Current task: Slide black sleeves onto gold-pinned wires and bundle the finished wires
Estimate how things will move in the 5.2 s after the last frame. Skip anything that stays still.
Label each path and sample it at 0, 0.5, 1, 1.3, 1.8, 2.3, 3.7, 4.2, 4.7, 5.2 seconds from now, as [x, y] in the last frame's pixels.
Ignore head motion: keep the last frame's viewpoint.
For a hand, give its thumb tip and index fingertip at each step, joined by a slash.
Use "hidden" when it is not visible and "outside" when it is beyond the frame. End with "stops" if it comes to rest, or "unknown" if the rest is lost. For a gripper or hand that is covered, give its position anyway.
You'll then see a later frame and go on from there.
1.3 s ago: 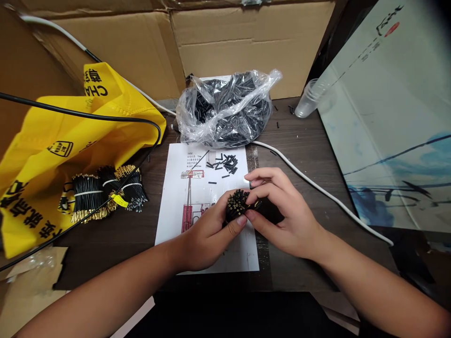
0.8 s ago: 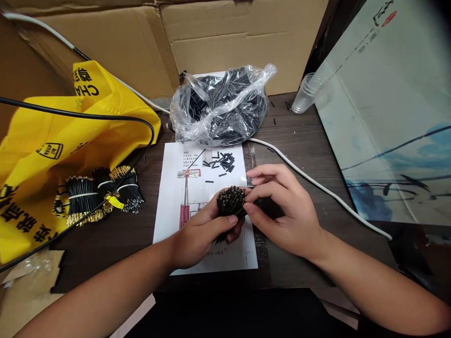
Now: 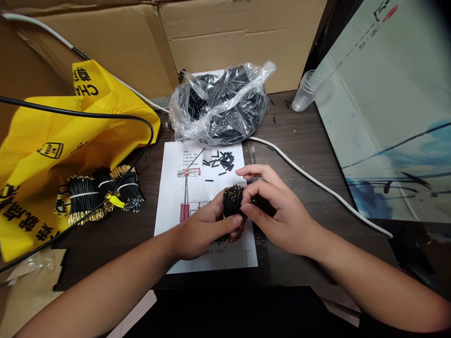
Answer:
left hand: [242, 217]/[243, 209] [238, 214]/[243, 201] [239, 211]/[244, 188] [240, 214]/[245, 195] [236, 205]/[240, 194] [239, 210]/[245, 194] [238, 211]/[242, 200] [236, 211]/[242, 196] stops
right hand: [244, 207]/[246, 208] [245, 208]/[250, 205] [245, 207]/[241, 208] [249, 204]/[247, 204] [246, 202]/[241, 198] [248, 201]/[241, 204] [245, 206]/[245, 206] [251, 204]/[240, 203] [244, 206]/[243, 204] [252, 200]/[248, 197]

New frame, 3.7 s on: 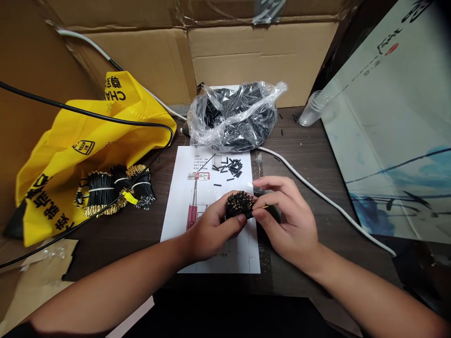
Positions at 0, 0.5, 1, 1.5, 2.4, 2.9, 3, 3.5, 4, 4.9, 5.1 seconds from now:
bundle of black gold-pinned wires: [239, 206] [238, 205] [238, 206] [239, 205] [235, 207] [235, 208] [233, 208] [232, 208] [232, 215] stops
left hand: [248, 215]/[251, 206] [246, 215]/[250, 202] [248, 215]/[252, 204] [248, 218]/[252, 201] [252, 223]/[240, 219] [251, 222]/[237, 222] [251, 220]/[234, 223] [251, 226]/[241, 221] [248, 230]/[232, 242] [218, 182]/[243, 221] [219, 183]/[249, 218]
right hand: [255, 210]/[255, 211] [260, 209]/[251, 207] [254, 210]/[253, 208] [262, 205]/[259, 202] [251, 216]/[247, 185] [249, 215]/[242, 188] [250, 217]/[241, 193] [251, 215]/[243, 190] [248, 214]/[238, 196] [251, 211]/[249, 205] [253, 208]/[252, 205]

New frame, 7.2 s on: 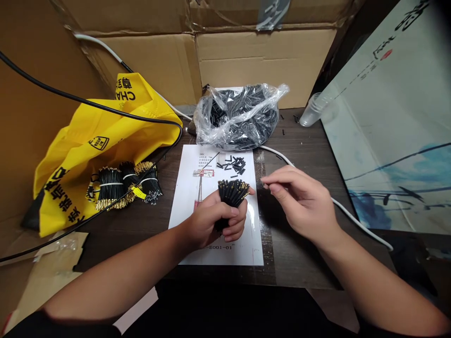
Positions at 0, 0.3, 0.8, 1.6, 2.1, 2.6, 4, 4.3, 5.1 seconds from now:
bundle of black gold-pinned wires: [230, 199] [234, 201] [237, 203] [239, 202] [240, 201] [241, 203] [236, 207] [237, 207] [233, 203]
single black gold-pinned wire: [266, 183] [256, 197] [258, 198] [258, 202] [256, 203] [253, 205] hidden hidden hidden
left hand: [241, 212]/[253, 195] [254, 211]/[249, 211] [258, 213]/[246, 216] [256, 212]/[250, 211] [256, 210]/[248, 204] [255, 211]/[251, 204] [236, 193]/[239, 222] [234, 184]/[240, 223] [221, 180]/[241, 214]
right hand: [271, 187]/[263, 182] [265, 198]/[265, 193] [263, 197]/[263, 197] [265, 200]/[264, 202] [265, 202]/[264, 205] [259, 209]/[258, 209] [250, 210]/[247, 190] [251, 208]/[246, 191] [249, 209]/[250, 190]

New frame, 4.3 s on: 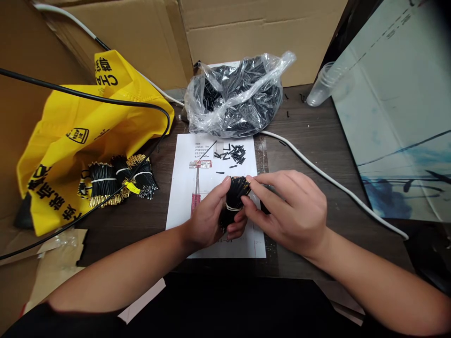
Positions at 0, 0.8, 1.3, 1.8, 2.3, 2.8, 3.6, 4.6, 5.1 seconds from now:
left hand: [230, 176]/[239, 218] [216, 171]/[239, 208] [221, 173]/[250, 199] [221, 174]/[243, 207] [251, 212]/[251, 203] [229, 212]/[236, 214] [240, 218]/[235, 223] [237, 209]/[235, 220] [239, 215]/[235, 220]
right hand: [250, 201]/[245, 183] [248, 202]/[249, 181] [249, 199]/[250, 188] [250, 198]/[250, 187] [254, 199]/[254, 177] [252, 198]/[251, 182] [249, 203]/[248, 191] [245, 204]/[247, 186] [247, 200]/[250, 190]

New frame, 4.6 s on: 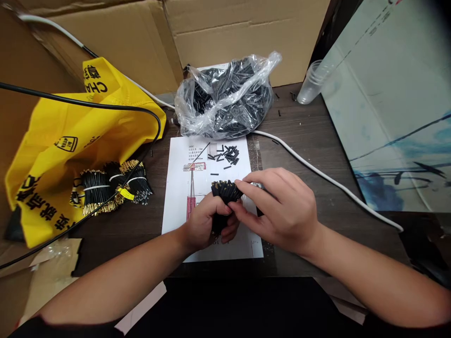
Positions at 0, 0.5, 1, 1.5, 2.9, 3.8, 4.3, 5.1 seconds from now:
bundle of black gold-pinned wires: [224, 203] [225, 204] [225, 205] [224, 206] [214, 218] [216, 211] [212, 215] [202, 207]
left hand: [230, 211]/[228, 221] [233, 217]/[229, 222] [230, 211]/[231, 218] [230, 209]/[231, 217] [227, 229]/[223, 234] [206, 170]/[226, 220] [196, 172]/[220, 227] [185, 165]/[208, 219]
right hand: [238, 205]/[239, 186] [240, 201]/[242, 191] [241, 201]/[241, 193] [241, 200]/[238, 190] [234, 241]/[233, 195] [237, 207]/[234, 195] [233, 170]/[229, 169] [227, 175]/[226, 177]

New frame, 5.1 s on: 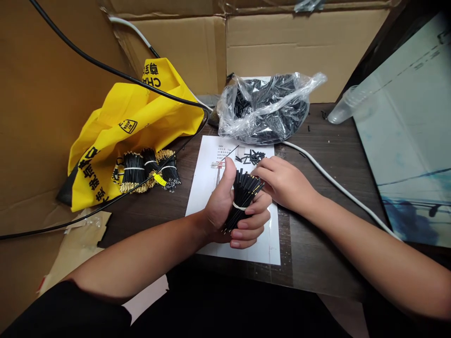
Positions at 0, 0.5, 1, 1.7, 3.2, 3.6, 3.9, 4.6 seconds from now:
small black sleeve: [258, 176] [260, 182] [260, 191] hidden hidden hidden hidden hidden
small black sleeve: hidden hidden hidden [255, 175] [271, 183] [271, 183] [271, 183] [274, 189]
left hand: [227, 160]/[248, 211] [227, 160]/[247, 207] [230, 160]/[248, 206] [257, 183]/[250, 210] [261, 202]/[252, 210] stops
right hand: [257, 176]/[253, 178] [270, 190]/[259, 184] [269, 191]/[263, 191] [266, 175]/[261, 175] [287, 180]/[263, 164] [285, 179]/[264, 161] [283, 179]/[266, 157] [285, 186]/[266, 160]

